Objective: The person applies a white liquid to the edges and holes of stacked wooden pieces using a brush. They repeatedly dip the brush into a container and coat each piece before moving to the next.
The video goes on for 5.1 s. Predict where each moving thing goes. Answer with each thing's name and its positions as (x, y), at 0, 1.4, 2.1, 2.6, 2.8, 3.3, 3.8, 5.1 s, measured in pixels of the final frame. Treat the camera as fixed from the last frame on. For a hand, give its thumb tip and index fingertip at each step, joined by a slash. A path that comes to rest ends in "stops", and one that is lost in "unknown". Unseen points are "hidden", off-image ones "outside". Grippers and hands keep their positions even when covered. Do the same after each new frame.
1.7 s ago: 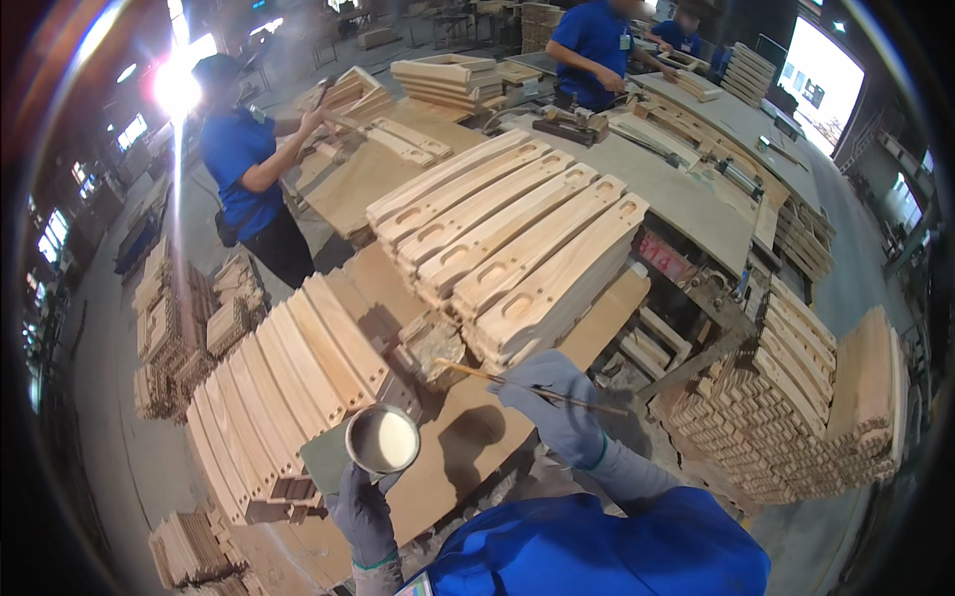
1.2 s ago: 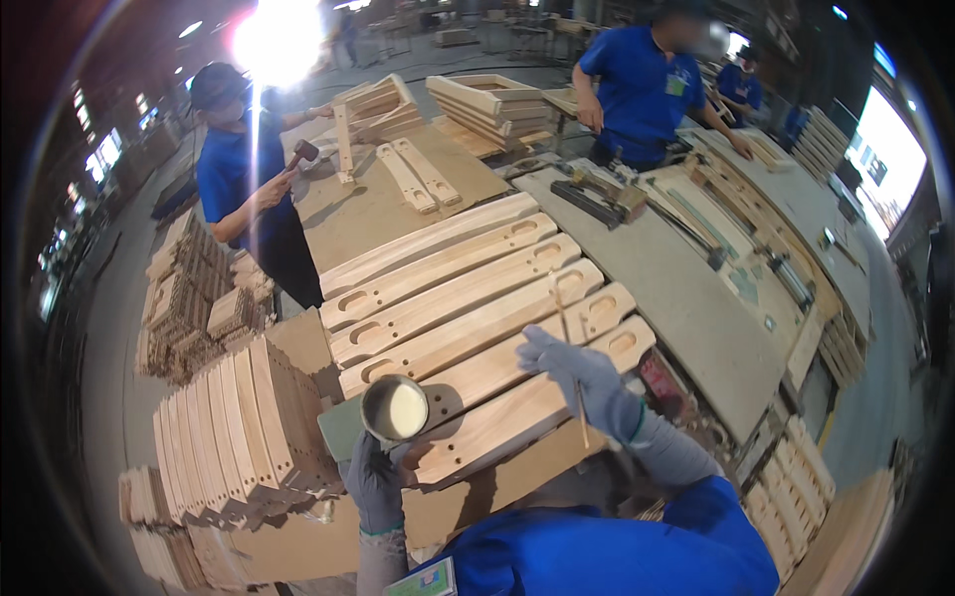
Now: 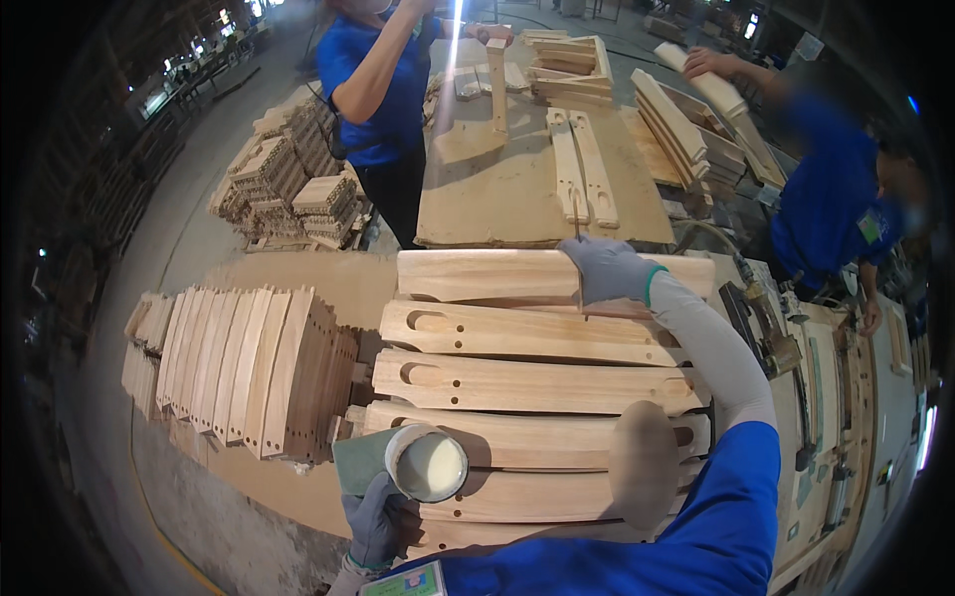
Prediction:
green glue cup with white taped rim: (403, 462) (377, 480) (368, 564) (357, 475) (378, 439) (398, 426) (398, 425) (322, 439)
thin wooden glue brush: (579, 261) (627, 535) outside (453, 587) (461, 529) (510, 224) (504, 220) (466, 486)
left hand: (382, 476)/(393, 467) (351, 500)/(348, 469) (359, 584)/(352, 565) (338, 495)/(338, 473) (359, 460)/(363, 439) (376, 438)/(386, 422) (376, 441)/(382, 419) (320, 471)/(313, 448)
right hand: (579, 295)/(570, 256) (609, 537)/(619, 532) outside (453, 595)/outside (466, 536)/(473, 544) (490, 224)/(502, 227) (484, 216)/(497, 224) (445, 486)/(446, 483)

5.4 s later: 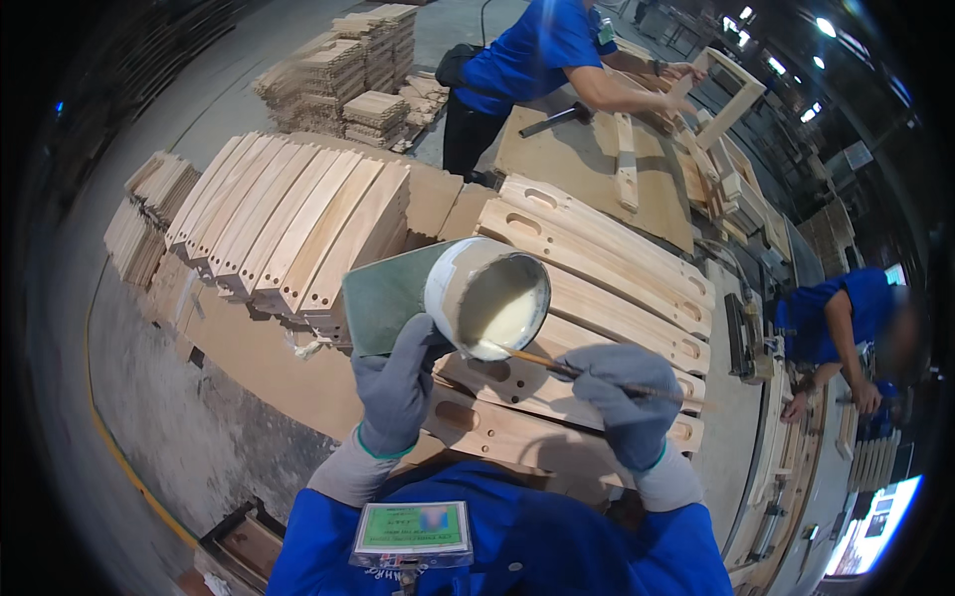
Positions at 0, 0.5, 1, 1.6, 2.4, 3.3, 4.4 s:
green glue cup with white taped rim: (445, 299) (460, 293) (461, 295) (461, 295) (446, 305) (459, 314) (456, 318)
thin wooden glue brush: (594, 375) (623, 222) (597, 214) (585, 219) (613, 332) (566, 414) (580, 253)
left hand: (428, 337)/(430, 310) (464, 327)/(459, 297) (447, 316)/(454, 298) (440, 311)/(445, 290) (421, 331)/(431, 304) (441, 347)/(442, 319) (437, 332)/(445, 311)
right hand: (581, 386)/(584, 380) (616, 210)/(615, 217) (578, 211)/(584, 221) (568, 217)/(574, 226) (575, 329)/(579, 319) (573, 428)/(581, 427) (561, 257)/(566, 266)

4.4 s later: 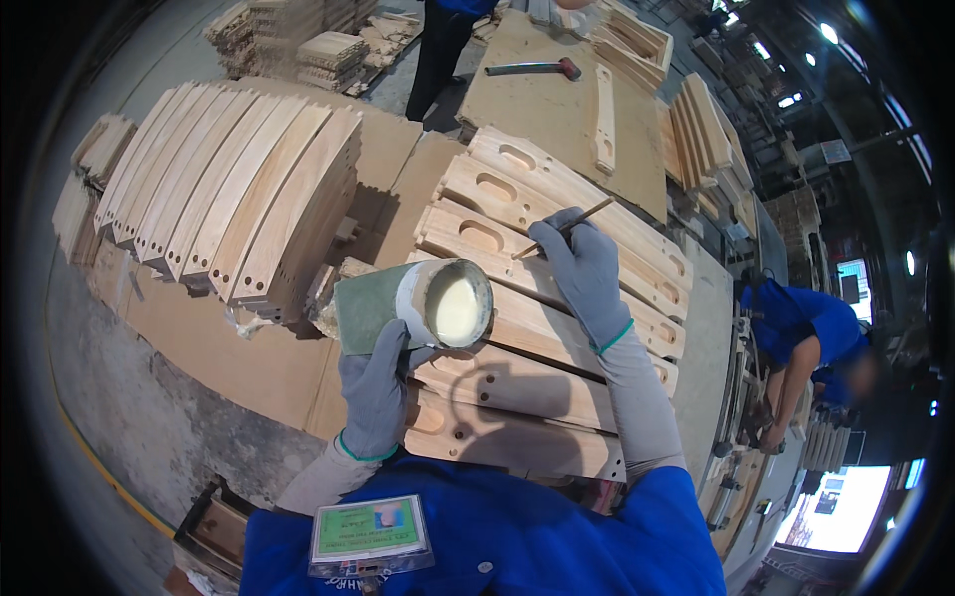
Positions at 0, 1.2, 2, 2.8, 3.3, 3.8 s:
green glue cup with white taped rim: (413, 305) (401, 340) (393, 316) (393, 320) (396, 327) (388, 354)
thin wooden glue brush: (563, 228) (539, 437) (552, 313) (538, 314) (610, 370) (547, 517)
left hand: (391, 326)/(400, 296) (391, 389)/(390, 359) (377, 345)/(383, 320) (372, 344)/(377, 320) (378, 363)/(382, 335) (372, 400)/(368, 371)
right hand: (541, 232)/(544, 240) (534, 462)/(544, 449) (527, 315)/(530, 321) (513, 320)/(512, 317) (570, 366)/(571, 358) (532, 516)/(537, 517)

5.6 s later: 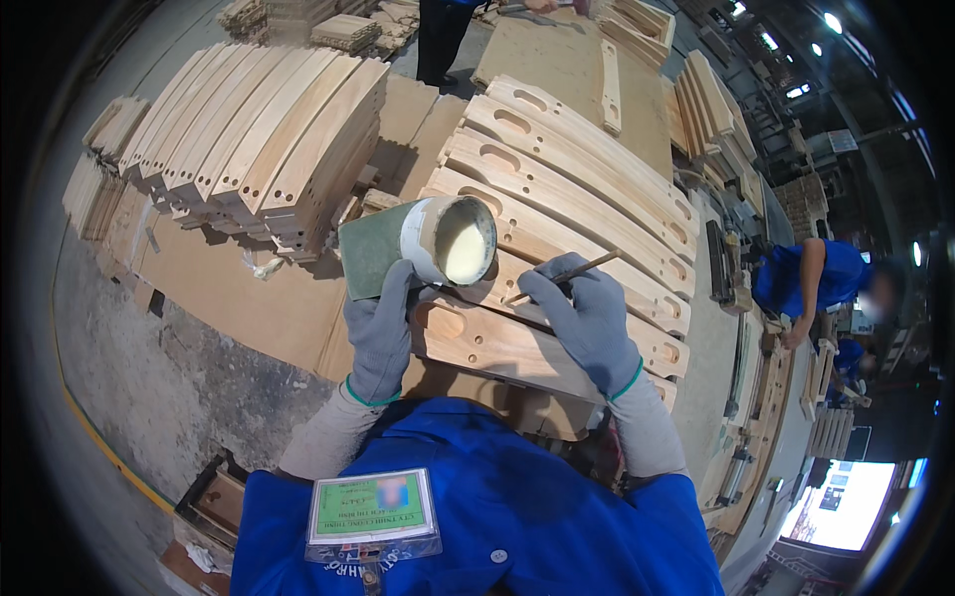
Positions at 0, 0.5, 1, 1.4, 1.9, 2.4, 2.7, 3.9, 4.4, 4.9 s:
green glue cup with white taped rim: (416, 246) (416, 244) (434, 269) (428, 258) (428, 249) (428, 249) (430, 250) (584, 270) (635, 285) (608, 287)
thin wooden glue brush: (561, 277) (572, 281) (561, 369) (596, 343) (538, 365) (540, 347) (533, 363) (651, 409) (689, 406) (742, 231)
left hand: (398, 269)/(400, 247) (397, 268)/(399, 246) (417, 309)/(418, 279) (414, 287)/(417, 268) (409, 274)/(417, 257) (413, 270)/(412, 253) (415, 274)/(414, 257) (560, 310)/(560, 272) (614, 309)/(614, 282) (600, 303)/(600, 290)
right hand: (531, 282)/(531, 282) (547, 285)/(545, 282) (561, 385)/(574, 376) (584, 345)/(584, 339) (507, 370)/(497, 355) (510, 358)/(497, 343) (501, 372)/(494, 362) (651, 436)/(655, 434) (675, 410)/(698, 405) (746, 225)/(742, 225)

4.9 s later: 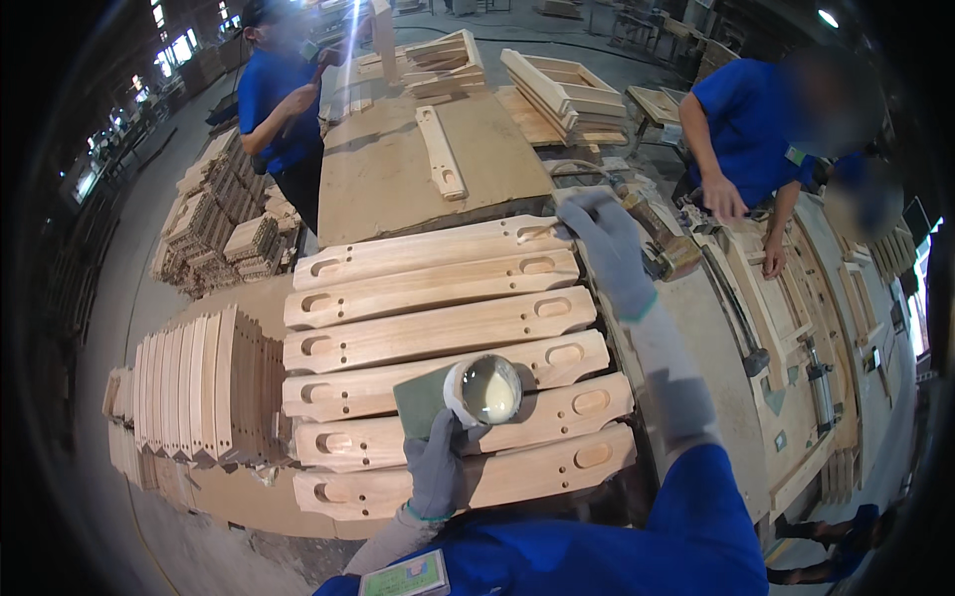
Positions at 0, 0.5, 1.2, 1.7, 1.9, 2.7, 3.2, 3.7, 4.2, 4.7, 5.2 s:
green glue cup with white taped rim: (457, 395) (463, 403) (466, 407) (460, 401) (418, 388) (388, 375) (449, 386) (452, 386) (451, 386) (447, 381) (413, 385)
thin wooden glue brush: (569, 222) (525, 189) (517, 185) (521, 189) (527, 195) (492, 425) (527, 229) (520, 226) (515, 237) (525, 240) (552, 378)
left hand: (451, 417)/(454, 401) (452, 423)/(454, 412) (467, 435)/(460, 420) (448, 423)/(449, 408) (407, 416)/(410, 398) (386, 420)/(376, 396) (447, 424)/(446, 402) (457, 417)/(449, 395) (466, 430)/(462, 403) (435, 403)/(444, 385) (404, 424)/(401, 397)
right hand: (566, 212)/(566, 214) (512, 193)/(519, 195) (503, 187)/(515, 189) (508, 193)/(518, 194) (517, 196)/(522, 197) (505, 443)/(502, 433) (513, 232)/(525, 233) (507, 230)/(519, 230) (502, 243)/(515, 243) (513, 249)/(520, 248) (519, 388)/(519, 374)

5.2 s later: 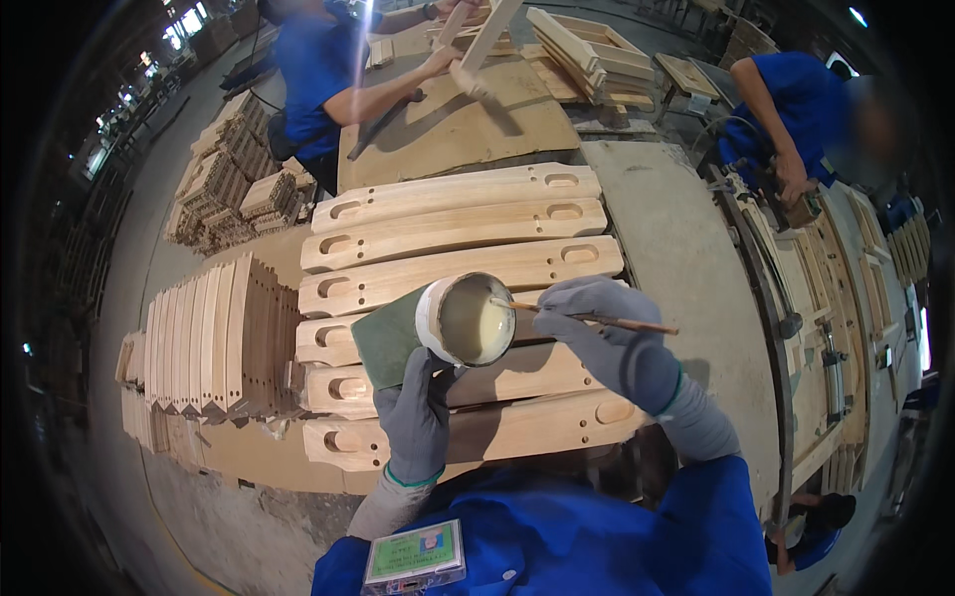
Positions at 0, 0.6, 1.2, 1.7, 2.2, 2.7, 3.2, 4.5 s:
green glue cup with white taped rim: (434, 325) (419, 343) (468, 348) (467, 351) (469, 352) (439, 342) (409, 362) (459, 356)
thin wooden glue brush: (585, 316) (569, 428) (604, 229) (581, 215) (568, 230) (595, 227) (563, 424) (603, 278)
left hand: (423, 366)/(421, 338) (398, 382)/(386, 351) (453, 372)/(457, 353) (452, 377)/(448, 357) (454, 378)/(452, 357) (435, 380)/(435, 358) (385, 400)/(391, 376) (444, 378)/(445, 358)
right hand: (549, 325)/(551, 310) (547, 441)/(563, 431) (587, 232)/(592, 237) (562, 223)/(571, 225) (554, 239)/(562, 238) (580, 231)/(586, 235) (539, 439)/(541, 438) (580, 282)/(588, 291)

